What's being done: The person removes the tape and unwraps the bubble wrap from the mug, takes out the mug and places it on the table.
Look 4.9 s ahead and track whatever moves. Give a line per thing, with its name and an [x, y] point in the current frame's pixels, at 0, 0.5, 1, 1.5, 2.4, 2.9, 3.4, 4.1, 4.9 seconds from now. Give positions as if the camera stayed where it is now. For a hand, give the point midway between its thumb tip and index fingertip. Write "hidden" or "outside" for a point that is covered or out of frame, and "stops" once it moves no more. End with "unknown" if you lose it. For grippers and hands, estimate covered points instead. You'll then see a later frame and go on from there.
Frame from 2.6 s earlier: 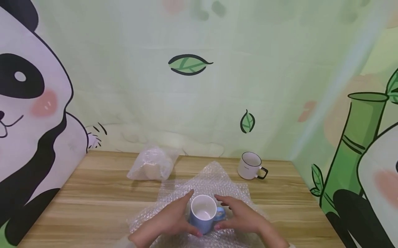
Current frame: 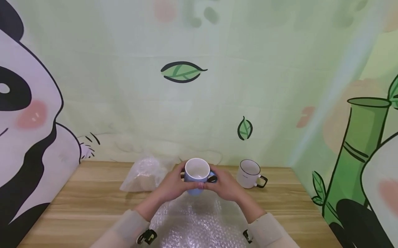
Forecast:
blue mug: [197, 175] [191, 165] [191, 166] [195, 169] [201, 168] stops
left hand: [197, 168] [191, 157] [190, 160] [195, 163] [200, 162] [195, 159] [190, 155] [153, 152] [144, 160]
right hand: [197, 171] [192, 162] [191, 164] [197, 168] [202, 165] [202, 164] [196, 157] [170, 162] [166, 164]

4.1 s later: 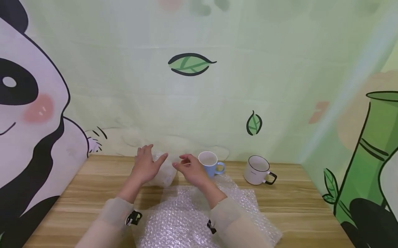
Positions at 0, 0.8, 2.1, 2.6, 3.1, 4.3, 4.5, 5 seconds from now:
cream mug: [154, 173] [155, 172] [154, 167] [154, 160] [157, 160] [183, 194] [189, 200] [200, 213]
bubble wrap sheet: [161, 172] [157, 168] [156, 163] [155, 156] [158, 157] [183, 191] [188, 197] [200, 210]
left hand: [160, 148] [150, 155] [152, 150] [149, 143] [153, 144] [175, 180] [179, 186] [189, 199]
right hand: [176, 157] [173, 160] [166, 157] [168, 151] [171, 153] [195, 182] [200, 187] [211, 199]

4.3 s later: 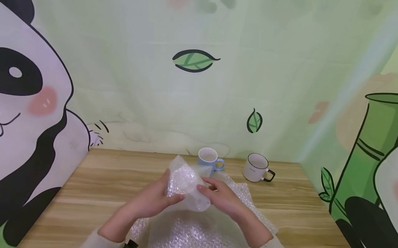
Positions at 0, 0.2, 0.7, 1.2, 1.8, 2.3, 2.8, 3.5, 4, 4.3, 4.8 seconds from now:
cream mug: [185, 189] [190, 194] [201, 208] [206, 213] [207, 214] [209, 215] hidden hidden hidden hidden hidden
bubble wrap sheet: [186, 185] [191, 190] [202, 203] [208, 210] [209, 212] [214, 214] [215, 219] [214, 222] stops
left hand: [176, 175] [180, 181] [190, 194] [194, 201] [195, 198] [208, 196] [211, 198] [216, 202] [215, 199] [216, 199] [218, 195]
right hand: [196, 177] [201, 182] [211, 194] [215, 201] [218, 203] stops

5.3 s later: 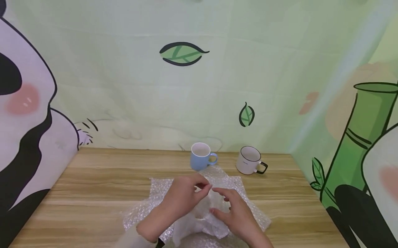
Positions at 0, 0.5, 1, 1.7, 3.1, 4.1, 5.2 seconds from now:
bubble wrap sheet: [201, 214] [195, 211] [188, 210] [187, 212] stops
left hand: [207, 182] [184, 174] [155, 176] [163, 177] [178, 200] [177, 216] [176, 211]
right hand: [208, 193] [203, 197] [203, 197] [202, 196] [202, 197] [202, 197] [198, 199]

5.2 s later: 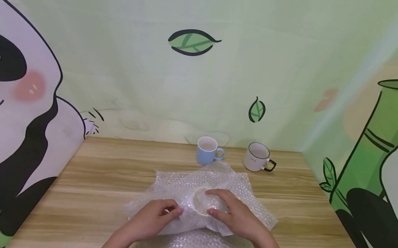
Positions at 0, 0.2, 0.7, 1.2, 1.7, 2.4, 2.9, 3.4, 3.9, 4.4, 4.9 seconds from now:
bubble wrap sheet: [193, 210] [193, 210] [199, 207] [198, 205] [199, 206] [204, 209] stops
left hand: [181, 207] [180, 203] [204, 192] stops
right hand: [204, 195] [203, 196] [204, 195] [204, 195] [206, 199] [218, 192] [237, 187] [246, 194] [239, 185] [219, 197] [221, 202]

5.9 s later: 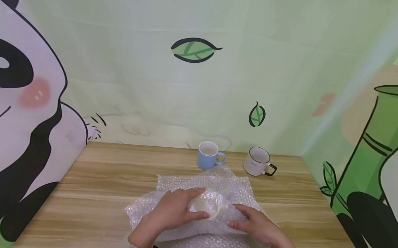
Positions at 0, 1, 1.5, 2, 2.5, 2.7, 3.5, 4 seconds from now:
bubble wrap sheet: [208, 210] [207, 211] [206, 213] [205, 214] [205, 218] [205, 223] [204, 232] [204, 233]
left hand: [205, 195] [203, 194] [199, 192] [197, 195] [197, 207] [196, 216] outside [196, 245]
right hand: [222, 207] [223, 207] [229, 209] [230, 208] [232, 217] [234, 224] [236, 246] [236, 238]

